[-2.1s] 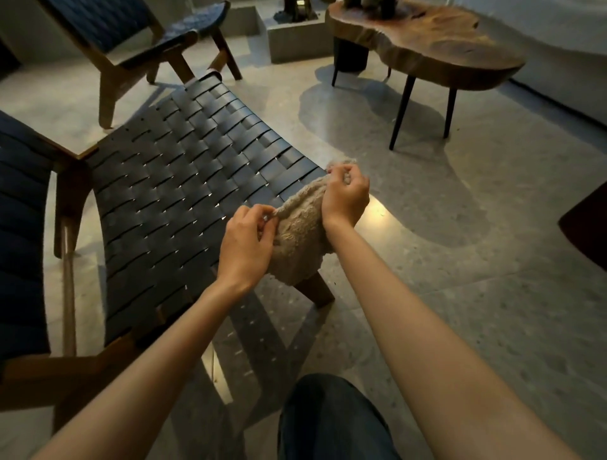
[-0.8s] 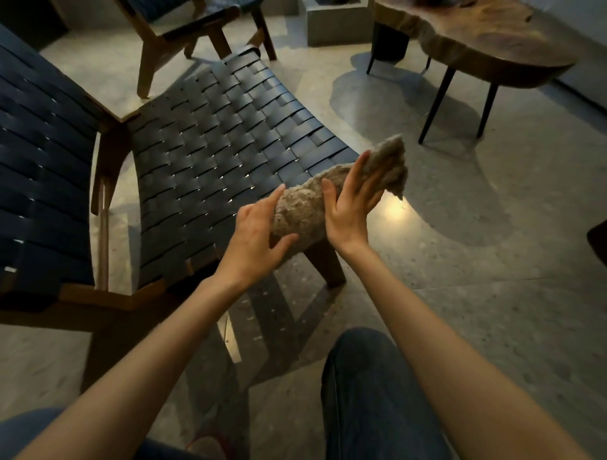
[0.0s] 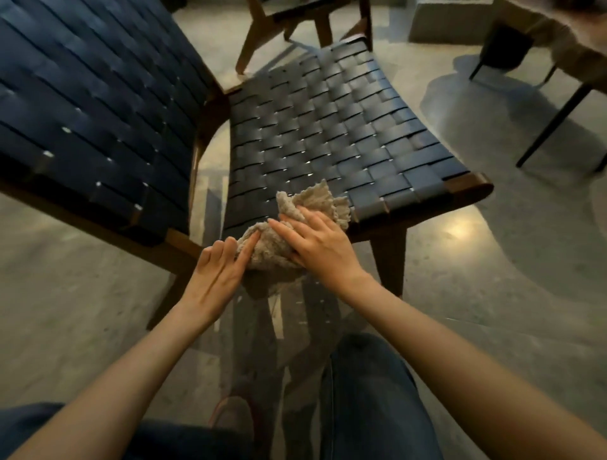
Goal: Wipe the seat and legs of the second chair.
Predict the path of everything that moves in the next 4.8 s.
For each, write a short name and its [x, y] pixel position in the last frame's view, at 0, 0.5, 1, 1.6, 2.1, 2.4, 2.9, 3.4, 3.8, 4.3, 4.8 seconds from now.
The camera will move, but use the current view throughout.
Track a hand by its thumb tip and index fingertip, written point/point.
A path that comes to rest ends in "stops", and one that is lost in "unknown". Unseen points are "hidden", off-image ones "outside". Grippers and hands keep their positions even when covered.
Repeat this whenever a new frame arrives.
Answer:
gray fluffy cleaning cloth: [289, 228] [273, 234] [427, 211] [442, 195] [375, 242] [388, 257] [365, 252] [341, 239] [301, 245] [286, 256] [403, 255]
left hand: [224, 281]/[245, 233] [252, 276]/[242, 220] [392, 229]/[399, 178] [352, 236]/[364, 190] [338, 245]/[350, 200] [337, 244]/[347, 203] [352, 253]/[353, 243] [339, 248]/[311, 228] [283, 252]/[270, 241] [268, 263]/[260, 248] [367, 259]/[365, 252]
right hand: [287, 248]/[275, 219] [295, 251]/[280, 231] [465, 217]/[467, 191] [436, 184]/[490, 179] [378, 228]/[421, 213] [397, 253]/[418, 237] [380, 256]/[388, 222] [374, 228]/[372, 218] [329, 246]/[330, 231] [308, 258]/[305, 246] [428, 250]/[436, 234]

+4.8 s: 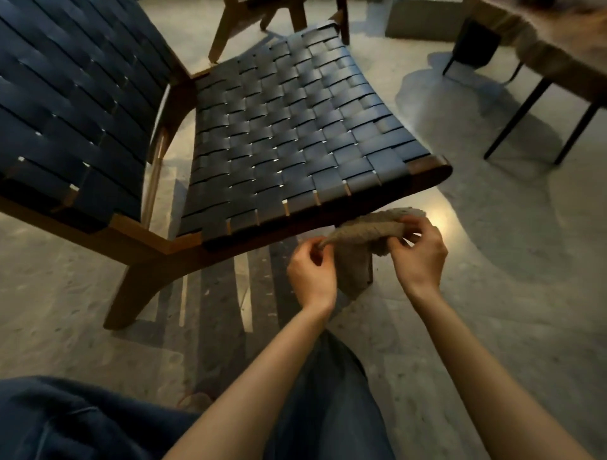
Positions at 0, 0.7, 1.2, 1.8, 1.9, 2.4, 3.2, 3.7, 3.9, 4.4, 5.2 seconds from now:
gray fluffy cleaning cloth: [365, 239] [354, 234] [361, 276] [359, 269] [358, 262] [351, 239] [328, 260] [288, 282] [273, 283] [272, 252] [225, 266]
left hand: [329, 243]/[328, 237] [349, 235]/[339, 219] [360, 278]/[352, 269] [352, 264]/[344, 253] [348, 256]/[339, 244] [342, 232]/[334, 227] [305, 254]/[301, 241] [252, 278]/[250, 271] [235, 279]/[238, 267] [238, 265]/[252, 257] [195, 287]/[198, 271]
right hand: [390, 234]/[398, 217] [366, 237]/[372, 209] [370, 280]/[371, 257] [369, 270]/[372, 243] [370, 260]/[373, 232] [367, 228]/[376, 210] [337, 256]/[347, 247] [313, 273]/[336, 264] [297, 281]/[305, 272] [308, 236]/[299, 227] [246, 260]/[251, 243]

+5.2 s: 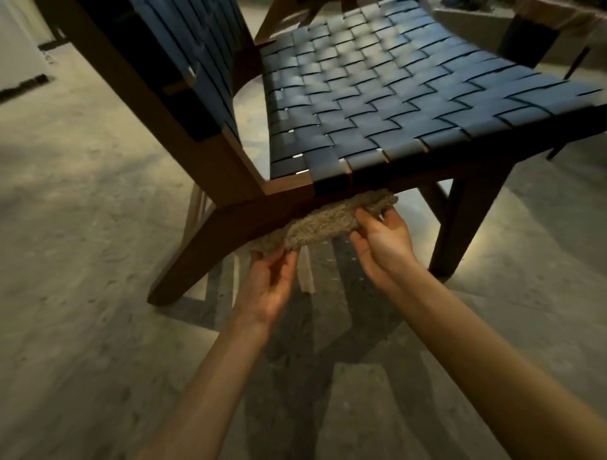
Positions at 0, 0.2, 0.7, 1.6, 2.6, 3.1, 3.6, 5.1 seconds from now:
gray fluffy cleaning cloth: [322, 224] [283, 236] [216, 272] [221, 194] outside hidden hidden [231, 213]
left hand: [284, 247]/[281, 232] [255, 267]/[259, 260] [202, 296]/[208, 279] [205, 199]/[189, 174] outside unknown
right hand: [356, 213]/[358, 197] [302, 229]/[305, 212] [222, 259]/[228, 245] [256, 177]/[261, 147] outside unknown

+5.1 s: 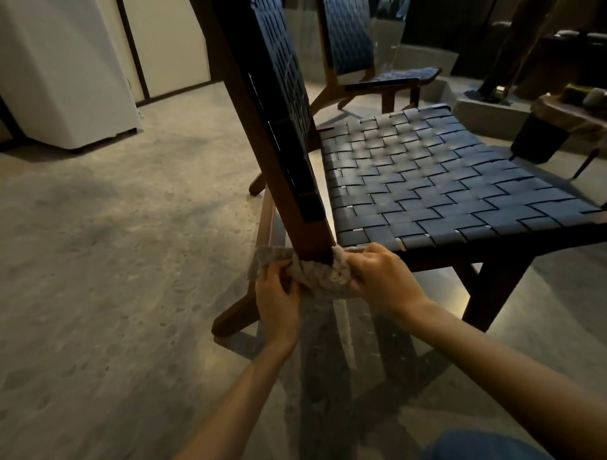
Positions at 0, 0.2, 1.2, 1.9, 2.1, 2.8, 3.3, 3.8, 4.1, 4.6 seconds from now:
gray fluffy cleaning cloth: [317, 272] [309, 283] [296, 283] [236, 327] [256, 311] [316, 255] [284, 158] outside outside hidden
left hand: [298, 268]/[295, 260] [278, 268]/[278, 256] [285, 280]/[290, 258] [227, 326]/[225, 309] [244, 312]/[241, 291] [297, 251]/[303, 247] [260, 160]/[252, 141] outside outside unknown
right hand: [340, 268]/[339, 262] [326, 282]/[328, 263] [298, 290]/[305, 285] [244, 330]/[247, 321] [270, 317]/[272, 310] [329, 259]/[350, 241] [306, 147]/[320, 117] outside outside unknown

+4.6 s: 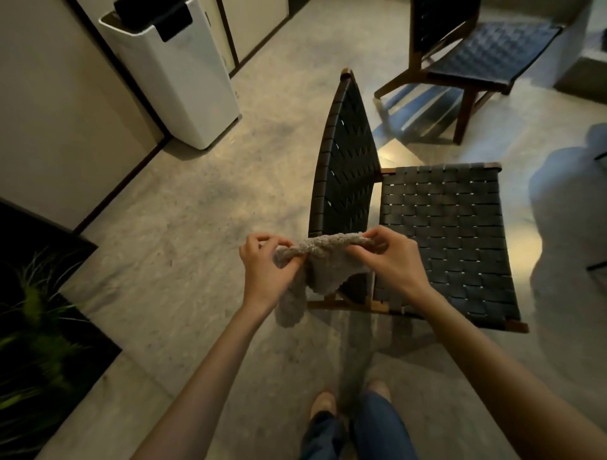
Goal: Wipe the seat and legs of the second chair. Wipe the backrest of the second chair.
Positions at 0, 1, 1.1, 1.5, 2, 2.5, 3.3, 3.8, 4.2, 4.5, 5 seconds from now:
gray fluffy cleaning cloth: [327, 258] [362, 191] [355, 201] [343, 221] [350, 242] [349, 236] [362, 268] [340, 208] [353, 232] [361, 246] [365, 240]
left hand: [302, 254]/[294, 247] [346, 177]/[355, 180] [327, 185]/[333, 186] [315, 215]/[312, 200] [330, 208]/[325, 187] [335, 212]/[333, 192] [336, 217]/[340, 198] [319, 191]/[320, 175] [335, 188]/[327, 161] stops
right hand: [349, 248]/[356, 237] [361, 204]/[367, 195] [363, 206]/[367, 199] [333, 221]/[340, 203] [342, 235]/[349, 225] [342, 230]/[346, 218] [363, 257]/[363, 260] [330, 200]/[333, 188] [351, 221]/[356, 214] [368, 237]/[370, 237] [365, 242]/[370, 240]

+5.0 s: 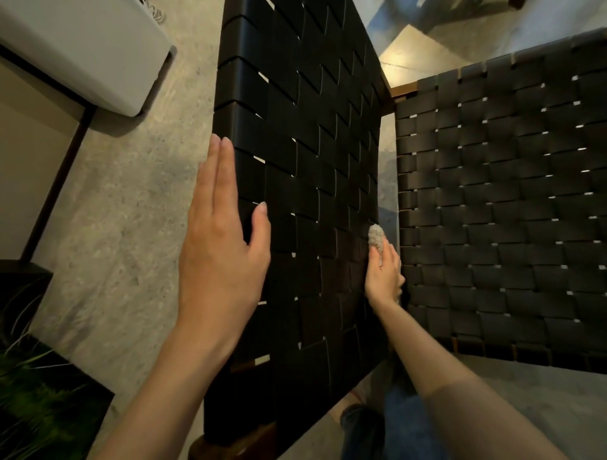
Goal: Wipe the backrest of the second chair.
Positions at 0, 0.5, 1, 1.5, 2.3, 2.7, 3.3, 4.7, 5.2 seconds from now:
gray fluffy cleaning cloth: [377, 241] [320, 198] [316, 143] [376, 199] [327, 83] [375, 158] outside [239, 261] [237, 344]
left hand: [265, 203]/[222, 131] [235, 189]/[221, 134] [218, 107]/[199, 63] [263, 99]/[228, 34] [248, 35]/outside [272, 37]/outside [247, 23]/outside [219, 373]/[194, 319] outside
right hand: [375, 248]/[385, 237] [314, 213]/[324, 177] [302, 155]/[306, 123] [380, 193]/[380, 187] [317, 99]/[320, 64] [378, 160]/[380, 151] outside [250, 297]/[202, 266] [257, 372]/[201, 360]

